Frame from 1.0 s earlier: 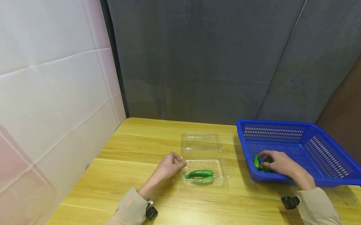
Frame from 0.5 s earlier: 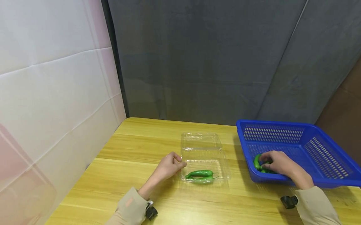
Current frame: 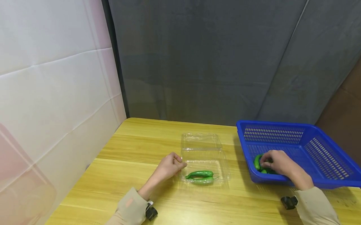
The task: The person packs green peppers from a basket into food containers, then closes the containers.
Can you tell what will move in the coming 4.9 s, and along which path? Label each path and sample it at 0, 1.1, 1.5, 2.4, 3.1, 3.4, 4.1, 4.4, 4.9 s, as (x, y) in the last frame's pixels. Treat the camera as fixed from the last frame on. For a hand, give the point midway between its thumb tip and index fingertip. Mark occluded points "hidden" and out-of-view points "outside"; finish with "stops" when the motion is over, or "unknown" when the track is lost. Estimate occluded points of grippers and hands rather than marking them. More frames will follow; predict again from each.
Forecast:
dark green pepper: (268, 162) (265, 157) (266, 154) (268, 152) (267, 149) (265, 148) (256, 147) (251, 147) (243, 146)
right hand: (252, 164) (250, 154) (251, 151) (252, 150) (249, 148) (247, 146) (239, 145) (235, 146) (228, 145)

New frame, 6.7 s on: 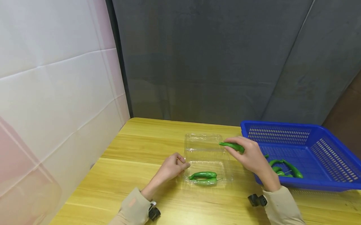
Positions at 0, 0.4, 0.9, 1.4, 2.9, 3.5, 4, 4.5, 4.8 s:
dark green pepper: (233, 146) (230, 147) (225, 147) (220, 148) (204, 153) (202, 158) (200, 161) (200, 164) (200, 167)
right hand: (217, 145) (213, 146) (209, 146) (204, 147) (193, 153) (189, 159) (188, 161) (187, 164) (187, 168)

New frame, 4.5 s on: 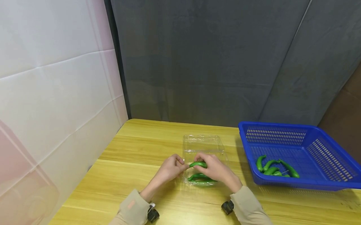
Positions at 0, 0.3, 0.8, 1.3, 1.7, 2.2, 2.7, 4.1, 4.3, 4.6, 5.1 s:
right hand: (186, 165) (186, 169) (185, 172) (186, 169) (188, 170) (189, 168) (189, 166) (206, 146) (209, 145) (212, 145) (221, 143)

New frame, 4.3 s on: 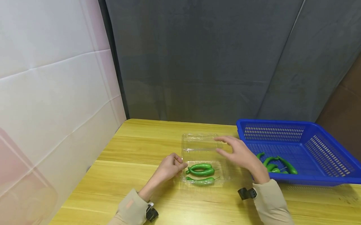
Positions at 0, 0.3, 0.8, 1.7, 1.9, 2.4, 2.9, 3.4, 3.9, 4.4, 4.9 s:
right hand: (207, 144) (210, 143) (219, 141) (231, 139) (232, 139) (236, 138) (242, 141) (244, 147) (246, 157) (249, 161) (248, 162)

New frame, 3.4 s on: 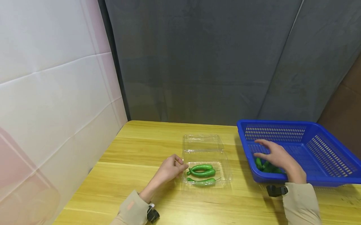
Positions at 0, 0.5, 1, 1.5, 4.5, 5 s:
right hand: (245, 148) (247, 157) (250, 162) (249, 163) (260, 162) (260, 157)

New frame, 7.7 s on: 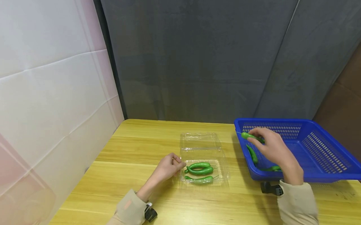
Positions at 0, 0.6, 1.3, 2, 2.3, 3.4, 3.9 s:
curved green pepper: (252, 137) (242, 137) (229, 141) (219, 146) (216, 149) (207, 159) (204, 163)
right hand: (238, 137) (229, 139) (217, 142) (209, 146) (205, 149) (198, 159) (195, 163)

